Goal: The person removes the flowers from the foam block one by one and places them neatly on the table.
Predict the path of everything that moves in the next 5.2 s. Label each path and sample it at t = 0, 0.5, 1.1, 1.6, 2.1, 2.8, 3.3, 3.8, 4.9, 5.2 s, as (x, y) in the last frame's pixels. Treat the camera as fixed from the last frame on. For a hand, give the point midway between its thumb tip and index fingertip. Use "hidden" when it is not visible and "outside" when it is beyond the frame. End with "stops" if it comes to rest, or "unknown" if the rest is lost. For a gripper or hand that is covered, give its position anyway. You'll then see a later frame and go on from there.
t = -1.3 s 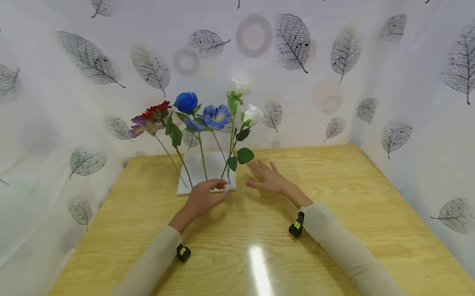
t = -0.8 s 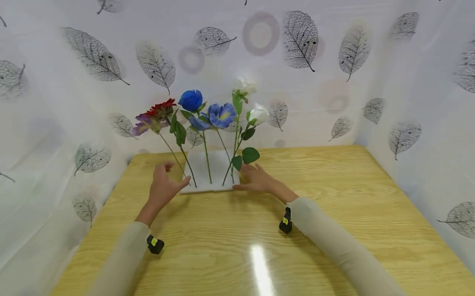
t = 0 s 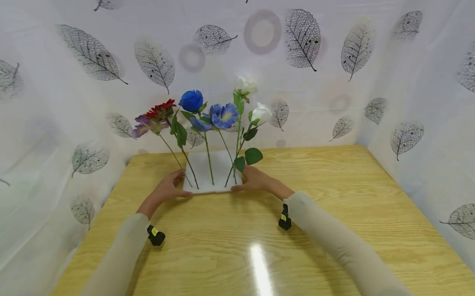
white foam block: (213, 172) (229, 173) (258, 171) (276, 169) stops
purple flower: (161, 136) (178, 137) (210, 133) (231, 132) (236, 132) (237, 132) (236, 133) (236, 132) (238, 130) (235, 127)
red flower: (180, 140) (198, 139) (233, 137) (253, 136) (258, 135) stops
blue rose: (205, 132) (225, 132) (258, 131) (279, 129) (284, 129) stops
left hand: (188, 182) (204, 185) (233, 183) (252, 180) (257, 179) (257, 173) (252, 163) (251, 159) (251, 158) (247, 155)
right hand: (233, 174) (250, 179) (277, 179) (293, 178) (298, 176) stops

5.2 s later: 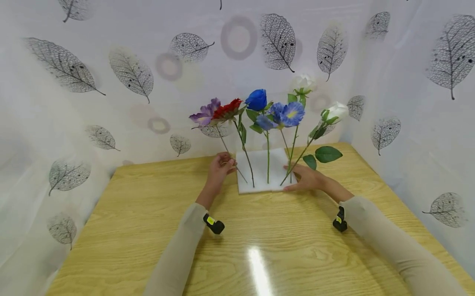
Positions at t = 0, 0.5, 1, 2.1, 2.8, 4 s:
purple flower: (219, 132) (211, 133) (194, 140) (150, 171) (143, 182) (143, 183)
left hand: (232, 159) (221, 159) (198, 168) (144, 194) (138, 201) (133, 196)

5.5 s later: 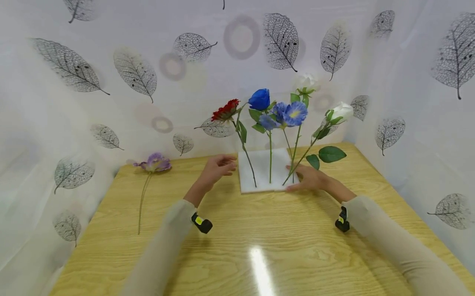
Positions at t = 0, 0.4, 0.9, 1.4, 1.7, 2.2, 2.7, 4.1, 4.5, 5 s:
left hand: (235, 161) (245, 162) (249, 159) (250, 158) stops

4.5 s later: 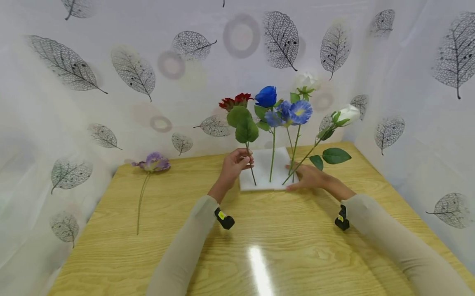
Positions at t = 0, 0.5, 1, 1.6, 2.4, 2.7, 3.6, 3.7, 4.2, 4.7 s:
red flower: (246, 135) (247, 135) (242, 133) (227, 137) (183, 150) (172, 162) (162, 179) (162, 180) stops
left hand: (251, 156) (253, 156) (249, 154) (232, 157) (183, 170) (169, 181) (161, 195) stops

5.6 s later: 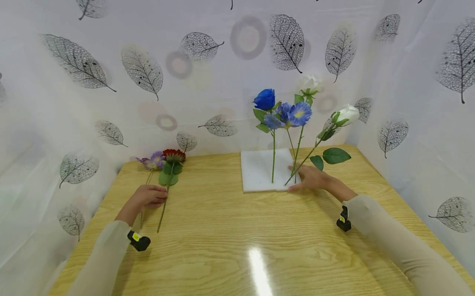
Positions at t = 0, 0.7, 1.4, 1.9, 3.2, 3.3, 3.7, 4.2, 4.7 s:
red flower: (169, 181) (183, 172) stops
left hand: (166, 193) (171, 180) (213, 166) (250, 164) (275, 164) stops

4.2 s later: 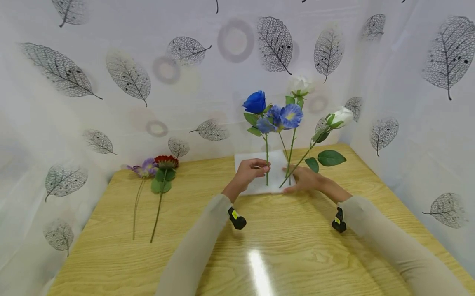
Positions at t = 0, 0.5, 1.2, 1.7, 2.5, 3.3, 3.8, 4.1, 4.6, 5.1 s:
blue rose: (266, 133) (262, 135) (262, 138) (255, 129) (240, 130) (219, 138) (201, 149) (192, 157) (184, 171) (180, 178)
left hand: (269, 167) (268, 166) (267, 166) (264, 161) (244, 165) (213, 173) (194, 181) (184, 187) (177, 198) (174, 202)

